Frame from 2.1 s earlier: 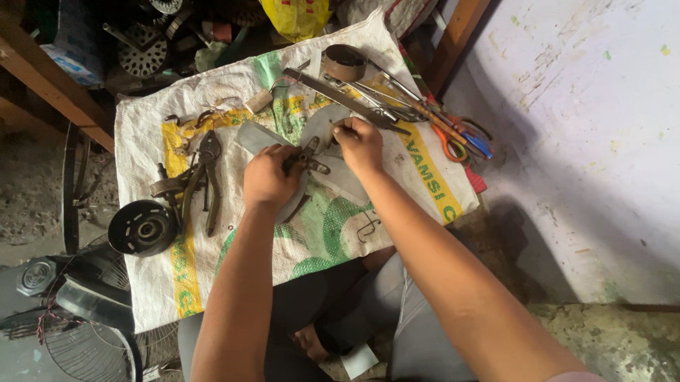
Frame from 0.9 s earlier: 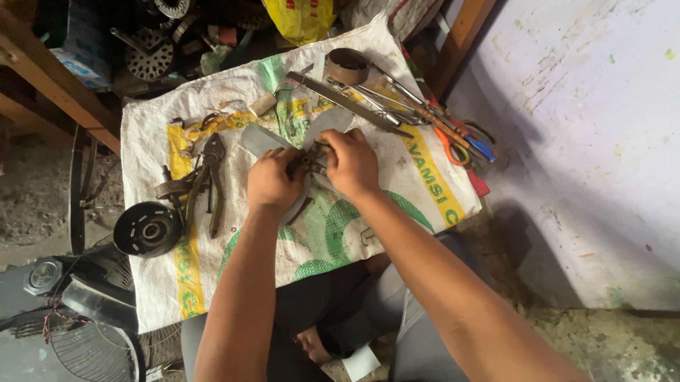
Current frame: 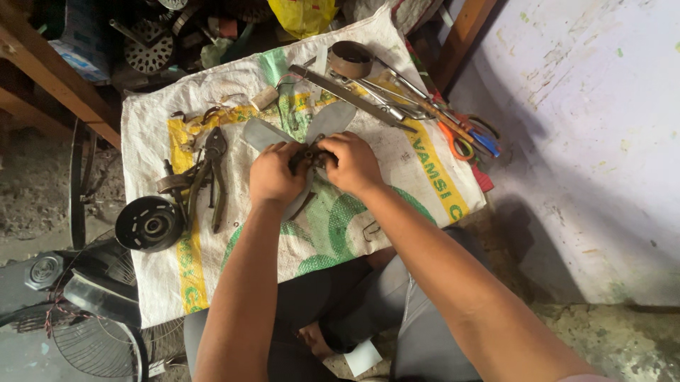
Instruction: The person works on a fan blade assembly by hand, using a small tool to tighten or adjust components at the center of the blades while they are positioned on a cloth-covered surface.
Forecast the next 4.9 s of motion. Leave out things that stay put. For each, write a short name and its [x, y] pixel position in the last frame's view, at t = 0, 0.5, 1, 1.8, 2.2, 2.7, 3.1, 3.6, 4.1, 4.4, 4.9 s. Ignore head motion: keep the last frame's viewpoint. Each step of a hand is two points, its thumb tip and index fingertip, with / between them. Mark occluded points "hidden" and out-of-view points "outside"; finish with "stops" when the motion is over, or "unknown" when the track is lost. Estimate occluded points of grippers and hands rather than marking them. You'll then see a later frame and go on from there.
left hand: [303, 163]/[304, 147] [304, 164]/[302, 147] [304, 164]/[303, 147] [303, 164]/[301, 148] [303, 165]/[301, 149] [304, 166]/[301, 150] [282, 155]/[281, 144] [283, 159]/[281, 145] [284, 155]/[284, 149] stops
right hand: [328, 158]/[321, 145] [326, 160]/[310, 138] [328, 160]/[313, 138] [321, 166]/[308, 134] [326, 157]/[316, 139] [326, 161]/[321, 147] [324, 165]/[321, 153] [322, 151]/[323, 133] [323, 161]/[308, 131] [320, 163]/[315, 147] [316, 164]/[308, 142]

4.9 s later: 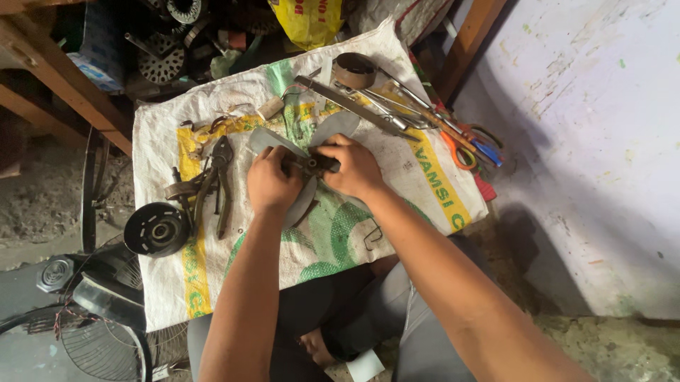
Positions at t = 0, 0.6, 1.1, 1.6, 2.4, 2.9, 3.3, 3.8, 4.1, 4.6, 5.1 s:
left hand: [290, 163]/[291, 159] [291, 163]/[291, 159] [290, 163]/[289, 158] [291, 162]/[290, 158] [290, 163]/[290, 158] [312, 167]/[307, 136] [284, 151]/[280, 148] [306, 167]/[304, 162] [304, 169]/[305, 161] [300, 164]/[304, 153] [302, 170]/[300, 157]
right hand: [322, 171]/[314, 150] [320, 175]/[322, 149] [320, 172]/[323, 155] [324, 173]/[324, 156] [319, 174]/[324, 158] [325, 163]/[323, 153] [328, 158]/[329, 141] [326, 160]/[327, 151] stops

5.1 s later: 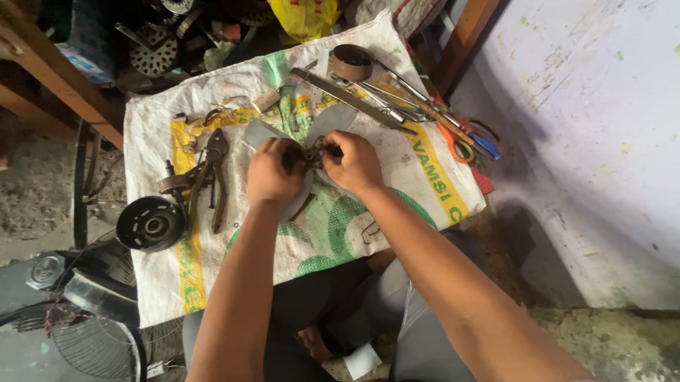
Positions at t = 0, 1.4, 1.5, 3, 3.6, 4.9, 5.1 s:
small dark folded abrasive strip: [331, 151] [332, 151] [331, 152] [330, 153] [329, 154] [322, 167] [322, 166]
left hand: [299, 164]/[296, 151] [305, 167]/[303, 156] [303, 164]/[301, 154] [301, 170]/[302, 157] [313, 183]/[303, 150] [307, 179]/[313, 168] [305, 183]/[313, 169]
right hand: [323, 152]/[326, 145] [321, 154]/[324, 148] [322, 154]/[325, 148] [321, 155]/[325, 150] [320, 162]/[323, 151] [319, 172]/[306, 152] [319, 172]/[310, 155]

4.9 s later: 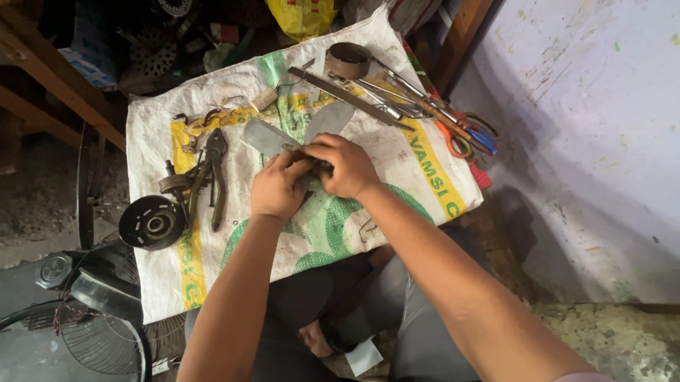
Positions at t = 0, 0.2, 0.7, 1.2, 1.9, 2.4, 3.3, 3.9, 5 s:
left hand: [307, 175]/[312, 165] [305, 180]/[312, 166] [300, 174]/[310, 159] [298, 166]/[299, 156] [298, 164]/[296, 156] [300, 164]/[298, 153] [297, 159]/[295, 151] [294, 158]/[293, 150] [293, 155]/[293, 148]
right hand: [318, 168]/[305, 149] [319, 168]/[309, 152] [319, 157]/[316, 145] [320, 163]/[317, 153] [317, 165]/[323, 154] [318, 163]/[321, 153] [320, 160]/[317, 151] [319, 160]/[320, 150] [321, 158]/[324, 148]

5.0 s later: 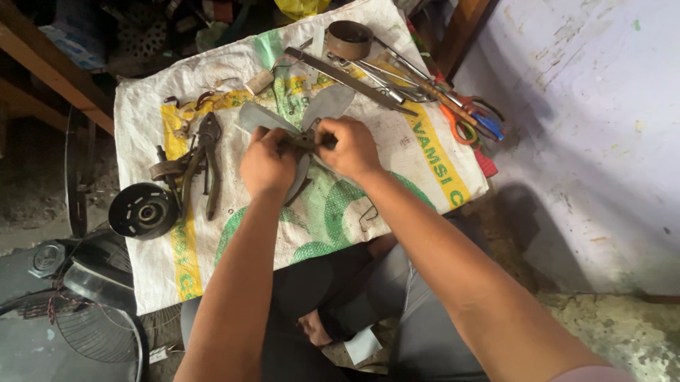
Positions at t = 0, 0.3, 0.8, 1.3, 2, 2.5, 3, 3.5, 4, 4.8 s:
small dark folded abrasive strip: [316, 143] [318, 141] [340, 116] [342, 126] [348, 133] [331, 134] [329, 144] [334, 147] [302, 152] [298, 153]
left hand: [290, 145]/[289, 137] [290, 144]/[291, 139] [292, 145]/[289, 139] [293, 148]/[288, 140] [294, 150]/[289, 142] [290, 152]/[288, 148] [294, 159]/[292, 147] [295, 160]/[291, 154] [294, 163]/[288, 153] [290, 166]/[287, 151]
right hand: [319, 147]/[322, 137] [317, 148]/[321, 138] [340, 121]/[346, 115] [335, 131]/[335, 126] [334, 126]/[334, 130] [323, 144]/[321, 119] [324, 153]/[321, 140] [331, 150]/[329, 138] [309, 159]/[304, 153] [307, 155]/[301, 149]

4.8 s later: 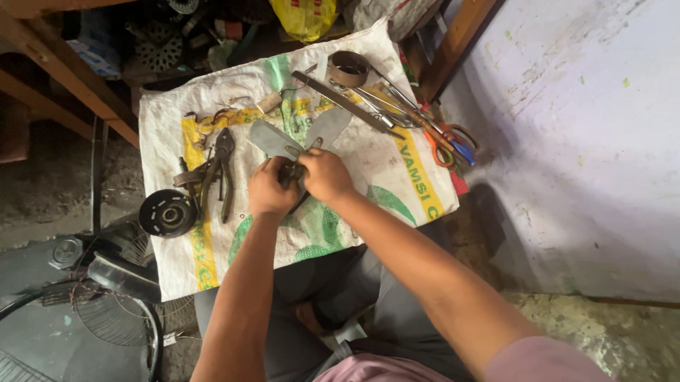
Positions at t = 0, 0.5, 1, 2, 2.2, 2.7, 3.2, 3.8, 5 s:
small dark folded abrasive strip: [299, 168] [320, 167] [328, 166] [322, 164] [322, 165] [319, 166] [320, 166] [320, 155] [335, 163]
left hand: [291, 179]/[289, 166] [300, 177]/[293, 166] [317, 184]/[314, 155] [314, 182]/[311, 151] [314, 182]/[310, 152] [316, 182]/[311, 153] [317, 183]/[309, 157] [318, 182]/[314, 153] [316, 179]/[306, 148]
right hand: [306, 169]/[301, 164] [325, 169]/[320, 163] [334, 166]/[332, 160] [327, 171]/[326, 166] [328, 173]/[325, 168] [328, 169]/[323, 166] [328, 170]/[323, 170] [322, 168]/[322, 161] [332, 165]/[336, 160]

